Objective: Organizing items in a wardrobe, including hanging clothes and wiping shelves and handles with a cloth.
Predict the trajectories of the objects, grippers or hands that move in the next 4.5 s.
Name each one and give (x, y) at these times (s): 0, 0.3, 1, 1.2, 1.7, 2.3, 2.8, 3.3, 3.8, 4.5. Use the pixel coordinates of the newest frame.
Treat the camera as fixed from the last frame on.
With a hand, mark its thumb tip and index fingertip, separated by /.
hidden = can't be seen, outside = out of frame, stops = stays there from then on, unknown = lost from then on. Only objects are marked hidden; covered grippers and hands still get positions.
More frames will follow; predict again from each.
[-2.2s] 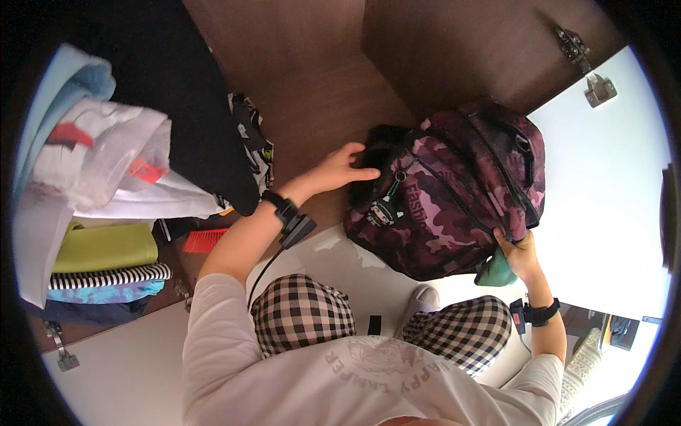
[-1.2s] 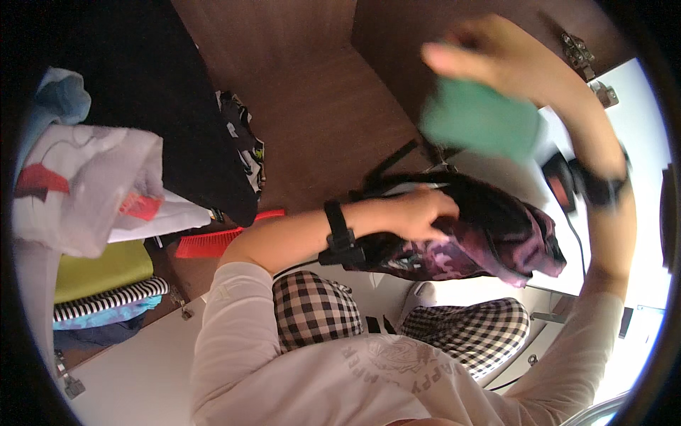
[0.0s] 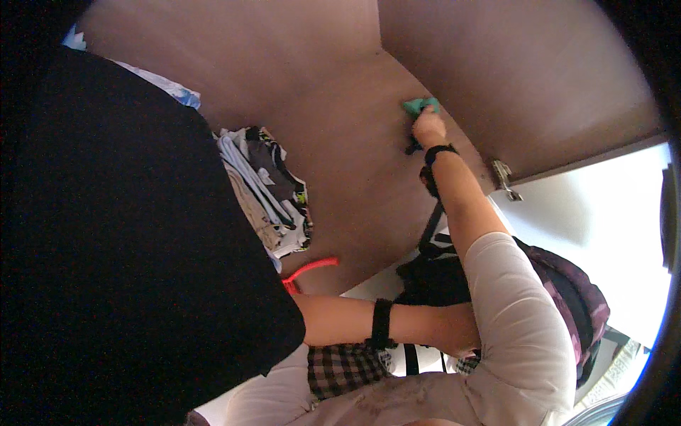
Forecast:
purple camouflage backpack: (553, 293) (555, 266) (529, 254) (525, 265) (460, 259) (507, 258) (488, 267) (486, 259) (487, 252) (456, 223)
green cloth with black trim: (419, 108) (310, 188) (316, 100) (294, 131) (374, 226) (347, 249) (354, 242) stops
left hand: (480, 352)/(504, 345) (465, 324)/(490, 317) (429, 307)/(453, 299) (428, 304)/(452, 298) (449, 308)/(466, 303) (459, 306)/(475, 298) (448, 300)/(463, 291) (451, 298)/(464, 291) (446, 304)/(464, 295) (409, 249)/(405, 232)
right hand: (419, 118)/(429, 108) (330, 181)/(318, 173) (325, 105)/(315, 96) (310, 128)/(291, 120) (390, 229)/(376, 232) (363, 253)/(358, 248) (507, 208)/(488, 183) (515, 284)/(520, 260) (515, 284)/(518, 264) (507, 287)/(518, 279)

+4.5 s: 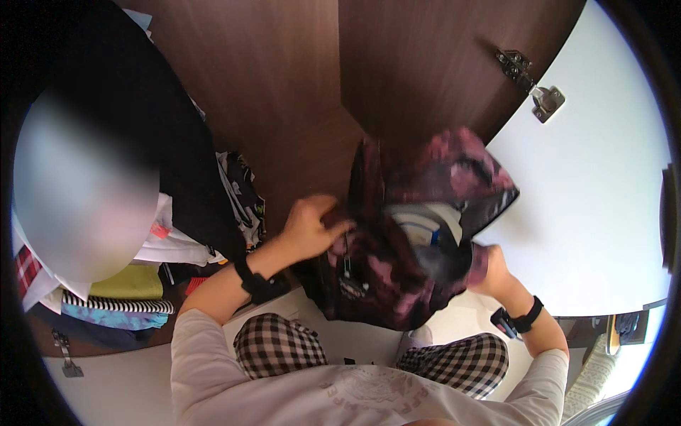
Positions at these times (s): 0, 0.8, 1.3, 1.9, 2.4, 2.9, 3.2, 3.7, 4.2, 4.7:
purple camouflage backpack: (404, 234) (312, 118) (316, 133) stops
green cloth with black trim: (311, 264) (311, 264) (308, 261) (397, 209) (387, 200) (409, 265) (357, 255) (334, 246) (278, 292) (246, 273)
red hand brush: (198, 284) (198, 284) (198, 284) (198, 284) (198, 284) (198, 284) (198, 284) (198, 284) (192, 325) (191, 239)
left hand: (343, 222)/(339, 205) (296, 144)/(275, 125) (303, 272)/(293, 253) (296, 281)/(295, 265) (294, 297)/(293, 271) (296, 295)/(293, 270) (300, 298)/(297, 273) (283, 306)/(285, 288) (229, 305)/(225, 296) (236, 282)/(236, 280)
right hand: (454, 274)/(464, 264) (342, 149)/(354, 150) (318, 284)/(306, 275) (385, 214)/(382, 202) (366, 190)/(367, 183) (396, 248)/(398, 245) (359, 238)/(364, 230) (334, 250)/(329, 233) (279, 301)/(265, 287) (242, 275)/(236, 260)

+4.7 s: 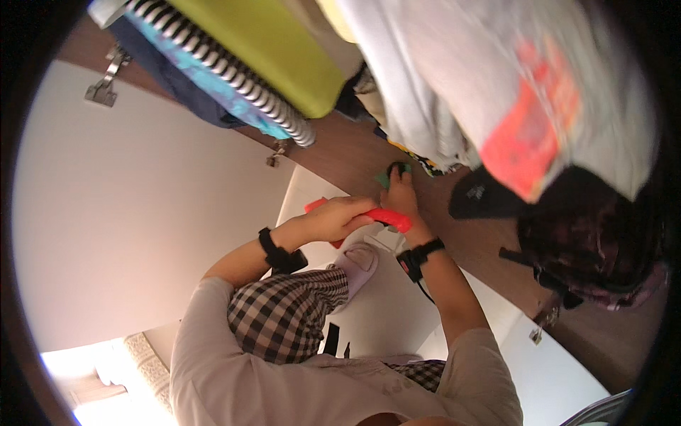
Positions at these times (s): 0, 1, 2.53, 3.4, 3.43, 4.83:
green cloth with black trim: (390, 175) (450, 251) (513, 379) (528, 367) (526, 367) (290, 166)
red hand brush: (356, 216) (432, 226) (397, 187) stops
white wardrobe door: (138, 213) (138, 213) (138, 213) (138, 213) (138, 213) (98, 182)
left hand: (372, 221)/(373, 215) (428, 236)/(432, 230) (463, 294)/(470, 291) (465, 298)/(470, 296) (465, 297)/(470, 296) (165, 303)/(160, 295)
right hand: (386, 186)/(395, 164) (422, 255)/(413, 256) (518, 357)/(518, 356) (530, 349)/(534, 349) (530, 348)/(533, 347) (302, 141)/(307, 122)

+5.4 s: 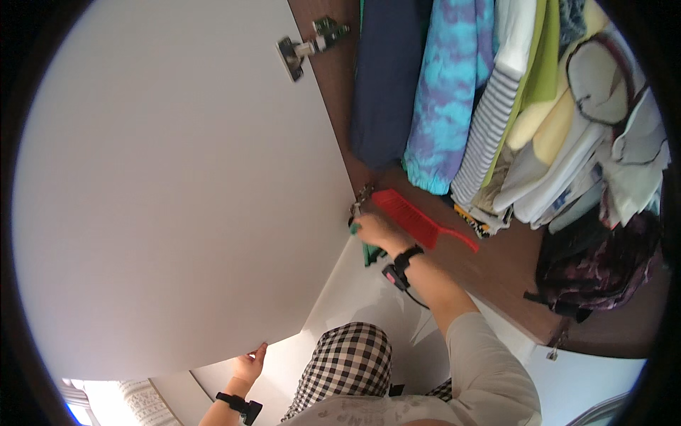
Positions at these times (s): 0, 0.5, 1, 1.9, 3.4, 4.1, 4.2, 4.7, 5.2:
green cloth with black trim: (368, 245) outside hidden hidden hidden hidden hidden hidden hidden
left hand: (264, 343)/(262, 342) (162, 384)/(153, 363) unknown
right hand: (359, 216)/(355, 211) outside unknown

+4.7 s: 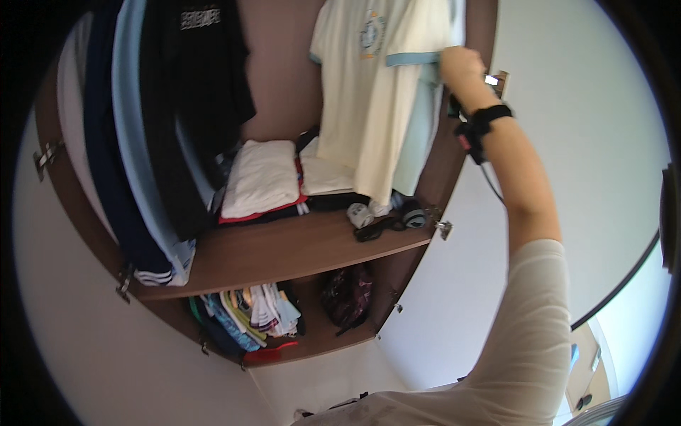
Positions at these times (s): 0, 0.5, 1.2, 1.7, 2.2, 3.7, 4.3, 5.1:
green cloth with black trim: (452, 98) (482, 103) hidden (28, 194) (33, 234) (529, 396) outside (402, 412)
white wardrobe door: (106, 335) hidden hidden hidden hidden (184, 308) (180, 312) (221, 328)
white wardrobe door with long black handle: (580, 181) (580, 181) (580, 181) (580, 181) (580, 181) (520, 286) (511, 320) (443, 305)
left hand: outside outside outside outside outside (310, 390)/(299, 382) (291, 364)/(282, 356) (357, 413)/(356, 406)
right hand: (450, 62)/(451, 61) (469, 60)/(463, 51) unknown

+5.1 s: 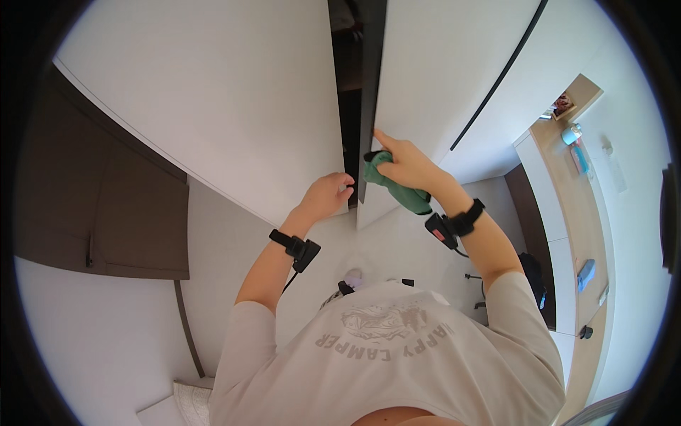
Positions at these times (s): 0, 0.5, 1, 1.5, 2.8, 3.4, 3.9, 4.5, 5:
green cloth with black trim: (397, 183) (433, 219) (489, 298) (530, 315) (588, 311) stops
white wardrobe door: (223, 96) (204, 103) (267, 134) (267, 134) (267, 134) (267, 134) (267, 134) (267, 134) (255, 113)
white wardrobe door with long black handle: (436, 75) (369, 51) (369, 51) (369, 51) (369, 51) (369, 51) (369, 51) (614, 121) (595, 104)
blue cloth: (585, 275) (585, 275) (585, 275) (585, 275) (604, 288) (540, 314) (526, 330) (481, 290) (466, 237)
left hand: (351, 188)/(352, 182) (342, 151)/(349, 156) (357, 152)/(361, 148) (434, 240)/(430, 239) (489, 307)/(480, 304) (536, 303)/(528, 291) (501, 316)/(496, 306) (465, 270)/(457, 260) (497, 243)/(482, 228)
right hand: (386, 164)/(376, 130) (429, 199)/(433, 169) (498, 290)/(505, 284) (540, 315)/(543, 311) (590, 281)/(588, 279) (530, 305)/(526, 294) (504, 304)/(494, 293) (557, 105)/(551, 90) (539, 159)/(530, 147)

